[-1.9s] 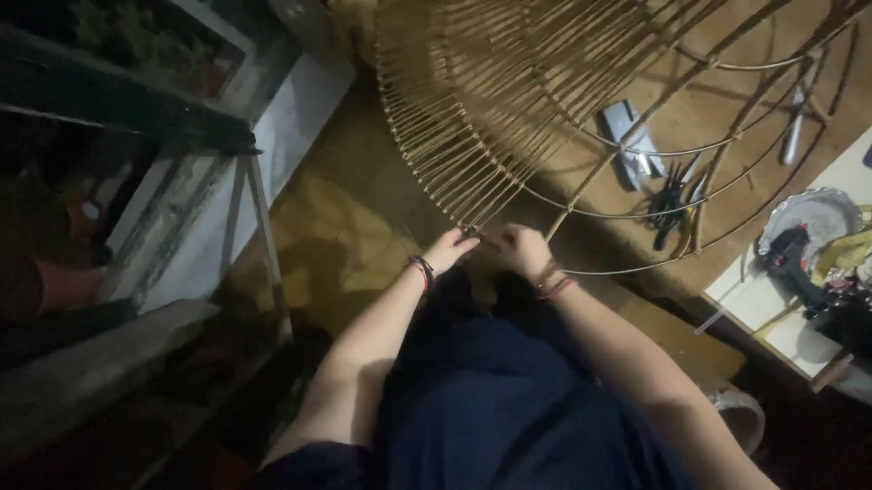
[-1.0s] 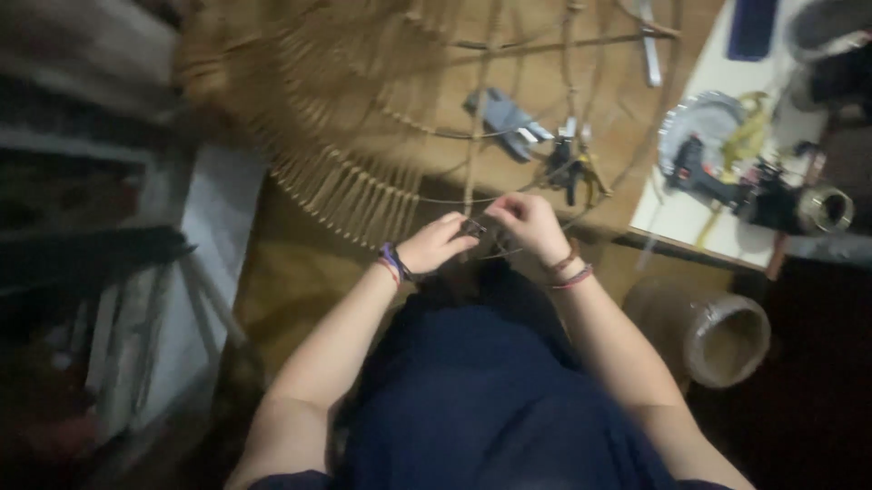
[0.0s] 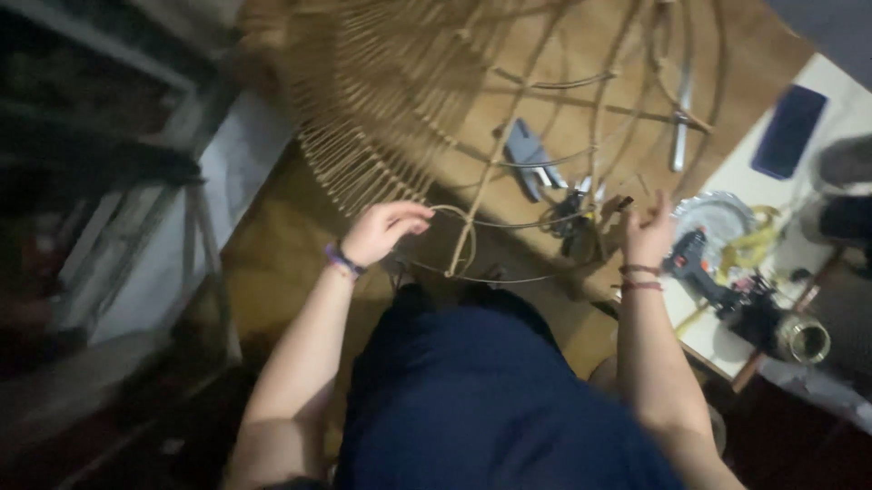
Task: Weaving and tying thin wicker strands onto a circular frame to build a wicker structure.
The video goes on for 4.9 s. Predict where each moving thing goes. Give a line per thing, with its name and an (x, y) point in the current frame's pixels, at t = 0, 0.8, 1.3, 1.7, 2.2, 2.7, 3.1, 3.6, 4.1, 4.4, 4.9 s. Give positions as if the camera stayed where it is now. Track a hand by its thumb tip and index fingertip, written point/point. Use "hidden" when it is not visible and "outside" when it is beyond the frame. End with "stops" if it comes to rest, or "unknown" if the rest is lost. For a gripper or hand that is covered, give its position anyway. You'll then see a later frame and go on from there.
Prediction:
thin wicker strand: (466, 225) (454, 228) (463, 232) (464, 245) (463, 241) (461, 249) (397, 242) (418, 263) (420, 266) (411, 266) (402, 260)
left hand: (414, 222)/(429, 212) (412, 215)/(420, 193) (398, 215)/(402, 215) (405, 214)/(411, 216) (401, 220)/(401, 212) (400, 220)/(403, 219) (385, 234)/(385, 247) (401, 221)/(406, 226) (401, 237)/(406, 230) (370, 277)/(380, 262) (406, 201)/(410, 213)
right hand: (632, 212)/(661, 189) (373, 240)/(377, 239) (377, 244)/(381, 240) (388, 233)/(390, 230) (385, 232)/(389, 233) (414, 233)/(407, 191) (404, 257)/(409, 251) (413, 210)/(418, 218) (423, 196)/(423, 197) (444, 192)/(443, 186) (433, 252)/(423, 253)

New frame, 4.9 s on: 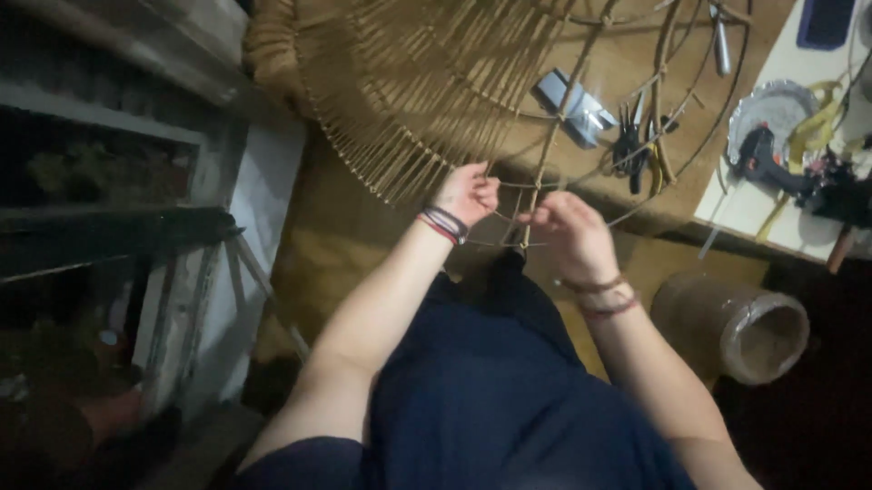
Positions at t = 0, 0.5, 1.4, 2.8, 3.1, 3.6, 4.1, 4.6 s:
thin wicker strand: (510, 218) (516, 199) (477, 227) (490, 227) (472, 244) (501, 236) (484, 279) (531, 217)
left hand: (486, 163)/(491, 174) (507, 148)/(503, 150) (504, 164)/(503, 166) (482, 240)/(474, 268) (475, 252)/(472, 254) (476, 273)/(455, 254) (469, 278)/(455, 267) (482, 243)/(489, 257)
right hand: (556, 194)/(547, 198) (539, 227)/(531, 218) (492, 202)/(493, 193) (504, 269)/(490, 256) (552, 240)/(540, 252) (621, 203)/(587, 201) (509, 273)/(488, 245) (503, 252)/(492, 256)

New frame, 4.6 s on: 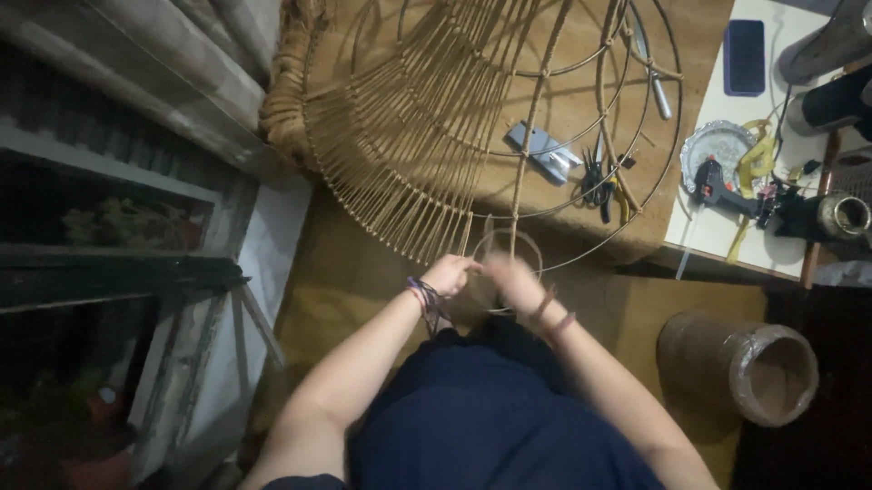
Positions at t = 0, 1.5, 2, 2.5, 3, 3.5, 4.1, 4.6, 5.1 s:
thin wicker strand: (511, 233) (487, 262) (488, 253) (483, 285) (484, 317) (475, 257) (465, 264) (481, 285) (499, 222)
left hand: (470, 257)/(478, 272) (469, 284)/(454, 285) (474, 283)/(453, 284) (481, 284)/(460, 285) (483, 271)/(464, 283) (488, 263)/(471, 285) (473, 276)/(452, 281) (485, 277)/(461, 286) (471, 206)/(484, 209)
right hand: (488, 263)/(479, 270) (536, 227)/(513, 221) (522, 234)/(499, 232) (505, 247)/(489, 241) (492, 247)/(479, 243) (497, 270)/(482, 269) (520, 198)/(493, 204) (512, 244)/(488, 232) (533, 280)/(527, 281)

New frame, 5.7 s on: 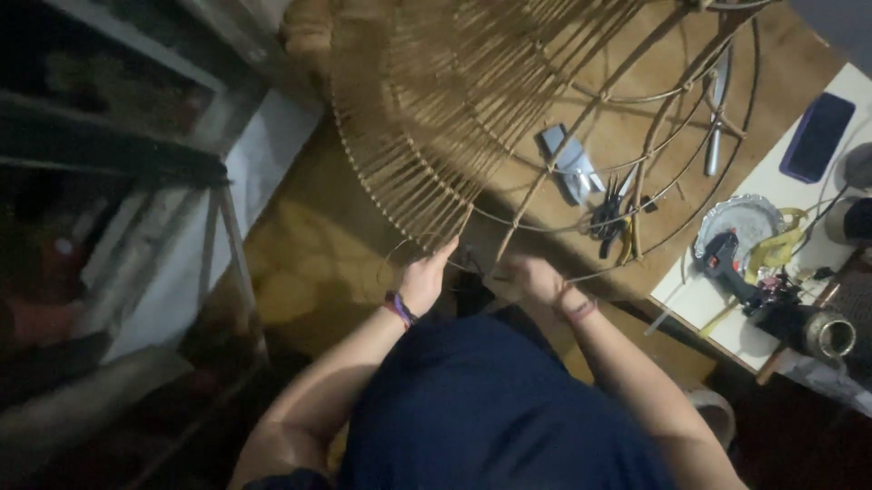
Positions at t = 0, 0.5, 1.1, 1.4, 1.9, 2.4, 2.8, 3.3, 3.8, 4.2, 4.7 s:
thin wicker strand: (463, 267) (507, 209) (561, 150) (573, 135) (560, 184) (520, 234) (520, 252) (503, 267) (501, 247) (506, 278) (504, 269)
left hand: (438, 260)/(454, 240) (495, 228)/(489, 195) (561, 175)/(563, 143) (578, 144)/(570, 140) (539, 198)/(537, 204) (487, 217)/(491, 224) (511, 247)/(502, 234) (516, 259)/(500, 238) (497, 243)/(494, 231) (519, 252)/(511, 243) (508, 254)/(499, 235)
right hand: (515, 284)/(515, 272) (552, 164)/(529, 169) (578, 97)/(567, 101) (570, 105)/(553, 110) (599, 171)/(589, 178) (628, 203)/(599, 219) (534, 265)/(526, 257) (549, 271)/(539, 254) (562, 239)/(545, 225) (564, 247)/(542, 240) (580, 235)/(551, 228)

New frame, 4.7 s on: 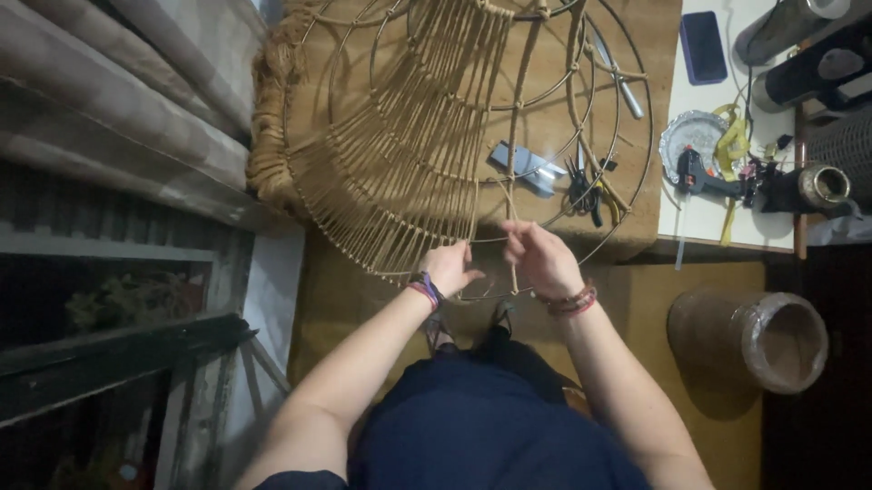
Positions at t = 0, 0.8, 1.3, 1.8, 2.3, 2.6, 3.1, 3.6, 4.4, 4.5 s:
thin wicker strand: (484, 289) (482, 305) (487, 288) (472, 279) (487, 317) (480, 314) (478, 300) (498, 298) (488, 192) (462, 188)
left hand: (484, 275)/(470, 263) (477, 271)/(476, 271) (481, 272)/(469, 265) (473, 266)/(459, 254) (473, 280)/(459, 255) (476, 252)/(477, 257) (482, 260)/(472, 255) (466, 255)/(469, 217) (497, 220)/(496, 210) (494, 226)/(494, 207)
right hand: (521, 232)/(498, 238) (507, 283)/(502, 283) (508, 242)/(484, 248) (529, 219)/(502, 229) (510, 248)/(489, 250) (521, 310)/(515, 308) (506, 280)/(497, 266) (525, 295)/(516, 281) (474, 168)/(479, 175) (476, 163)/(478, 168)

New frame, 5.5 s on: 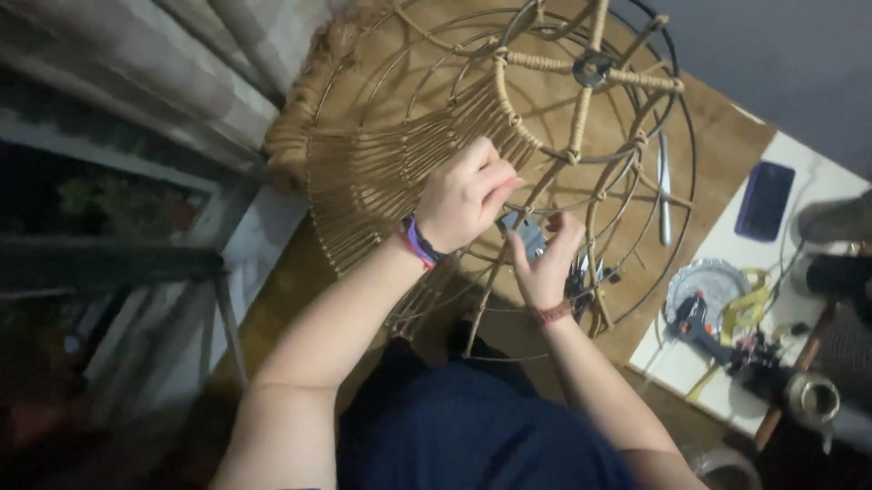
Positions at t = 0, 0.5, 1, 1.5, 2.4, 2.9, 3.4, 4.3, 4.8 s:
thin wicker strand: (525, 208) (531, 187) (469, 304) (454, 315) (429, 319) (354, 325) (444, 307) (425, 319) (366, 316)
left hand: (518, 183)/(506, 191) (495, 225)/(495, 232) (442, 286)/(440, 298) (456, 313)/(444, 297) (447, 305)/(443, 286) (448, 302)/(448, 293) (452, 286)/(450, 291) (453, 295)/(443, 296) (460, 310)/(445, 301)
right hand: (510, 232)/(556, 204) (493, 227)/(505, 198) (514, 312)/(498, 306) (494, 315)/(483, 295) (488, 316)/(474, 304) (479, 323)/(467, 338) (503, 283)/(485, 276) (508, 316)/(485, 300) (503, 326)/(480, 325)

